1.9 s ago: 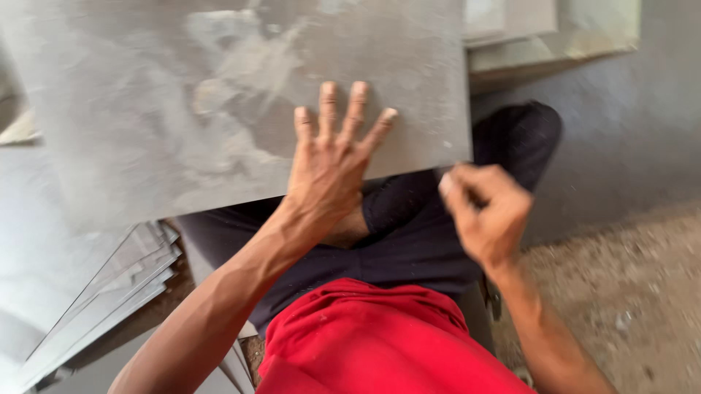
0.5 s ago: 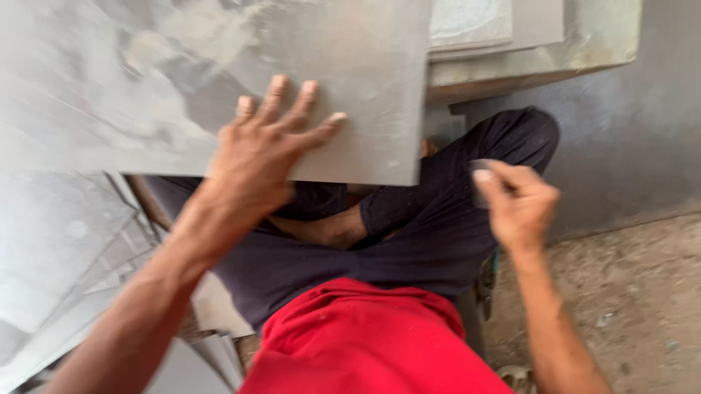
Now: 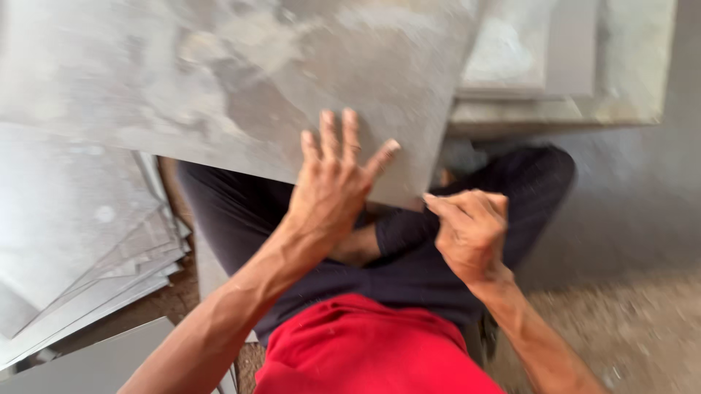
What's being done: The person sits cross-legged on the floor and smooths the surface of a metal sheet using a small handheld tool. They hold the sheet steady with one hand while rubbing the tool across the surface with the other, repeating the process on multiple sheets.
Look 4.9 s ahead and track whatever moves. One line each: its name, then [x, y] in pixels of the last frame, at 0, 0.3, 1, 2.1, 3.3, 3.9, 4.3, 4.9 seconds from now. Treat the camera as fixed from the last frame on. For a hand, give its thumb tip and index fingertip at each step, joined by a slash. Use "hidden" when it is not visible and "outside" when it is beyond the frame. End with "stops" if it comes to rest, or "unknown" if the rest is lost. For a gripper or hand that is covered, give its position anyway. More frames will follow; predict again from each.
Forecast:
large stained metal sheet: [241, 66] [239, 66] [253, 109] [307, 121] [276, 113] [254, 108] [262, 115] [254, 127]
small dark scraping tool: [425, 204] [426, 189] [409, 147] [459, 173] [471, 209] [392, 210] [380, 255] [478, 174]
left hand: [350, 179]/[389, 137] [346, 179]/[388, 141] [305, 199]/[349, 156] [340, 195]/[396, 145] [297, 189]/[352, 155] [305, 187]/[342, 147] [292, 209]/[337, 172] [332, 222]/[378, 167]
right hand: [441, 169]/[431, 167] [436, 191]/[427, 179] [424, 164]/[427, 154] [463, 183]/[469, 177] [450, 192]/[454, 186] [408, 183]/[390, 176] [396, 243]/[387, 239] [485, 190]/[489, 182]

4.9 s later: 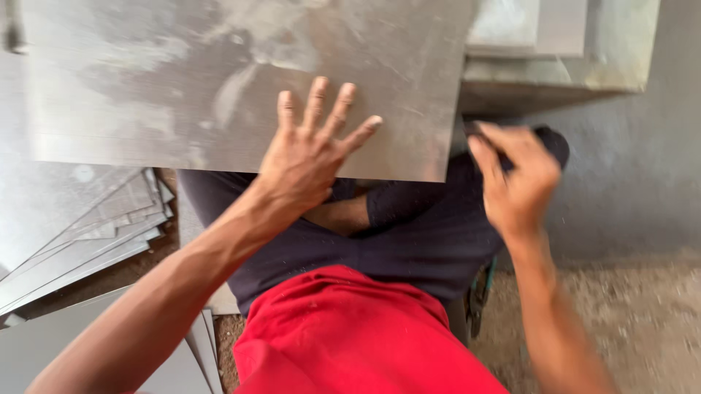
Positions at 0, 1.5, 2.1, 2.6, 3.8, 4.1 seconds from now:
large stained metal sheet: [246, 66] [274, 58] [295, 65] [244, 39] [281, 57] [264, 63]
small dark scraping tool: [471, 131] [375, 143] [487, 155] [460, 138] [484, 170] [430, 131]
left hand: [322, 178]/[371, 119] [347, 144]/[404, 88] [356, 138]/[408, 93] [291, 138]/[354, 92] [279, 175]/[297, 100] [289, 142]/[337, 105]
right hand: [478, 147]/[481, 139] [397, 140]/[405, 137] [473, 155]/[476, 155] [472, 153]/[477, 145] [490, 156]/[479, 142] [437, 132]/[437, 115]

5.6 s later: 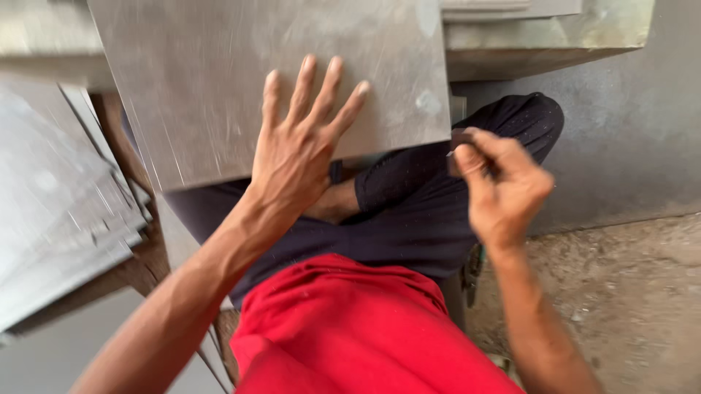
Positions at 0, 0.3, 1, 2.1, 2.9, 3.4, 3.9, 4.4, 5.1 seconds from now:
large stained metal sheet: [274, 60] [267, 78] [306, 65] [302, 63] [226, 58] [205, 56] [206, 50] outside outside
small dark scraping tool: [460, 149] [414, 87] hidden [483, 141] [408, 77] [385, 79] [368, 218] [412, 202] [472, 180]
left hand: [319, 149]/[368, 85] [300, 183]/[341, 137] [333, 174]/[370, 119] [331, 148]/[380, 94] [235, 154]/[299, 123] [227, 144]/[288, 103] [224, 146]/[282, 104] [251, 167]/[266, 167] [307, 226]/[312, 203]
right hand: [458, 161]/[465, 153] [431, 91]/[424, 93] [413, 228]/[403, 231] [486, 150]/[485, 135] [417, 91]/[416, 81] [400, 80]/[394, 85] [384, 201]/[377, 202] [399, 148]/[393, 145] [464, 167]/[443, 167]

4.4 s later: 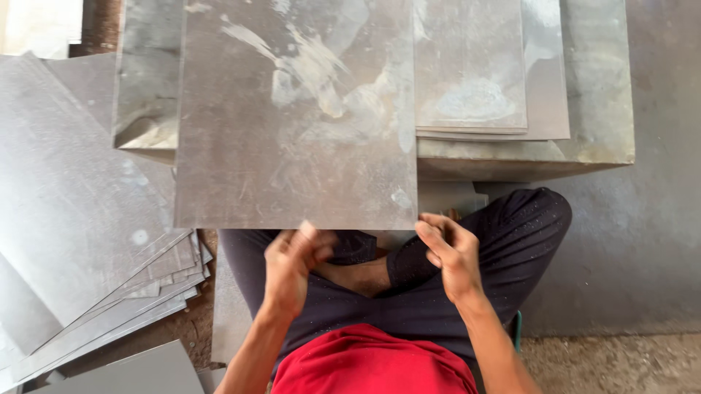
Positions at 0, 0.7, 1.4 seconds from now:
large stained metal sheet: [297, 93] [325, 104] [136, 206]
small dark scraping tool: [436, 274] [490, 259] [343, 214]
left hand: [307, 232]/[317, 234] [346, 283]/[351, 267] [154, 329]/[153, 329]
right hand: [426, 226]/[421, 224] [482, 246]/[464, 246] [336, 213]/[317, 207]

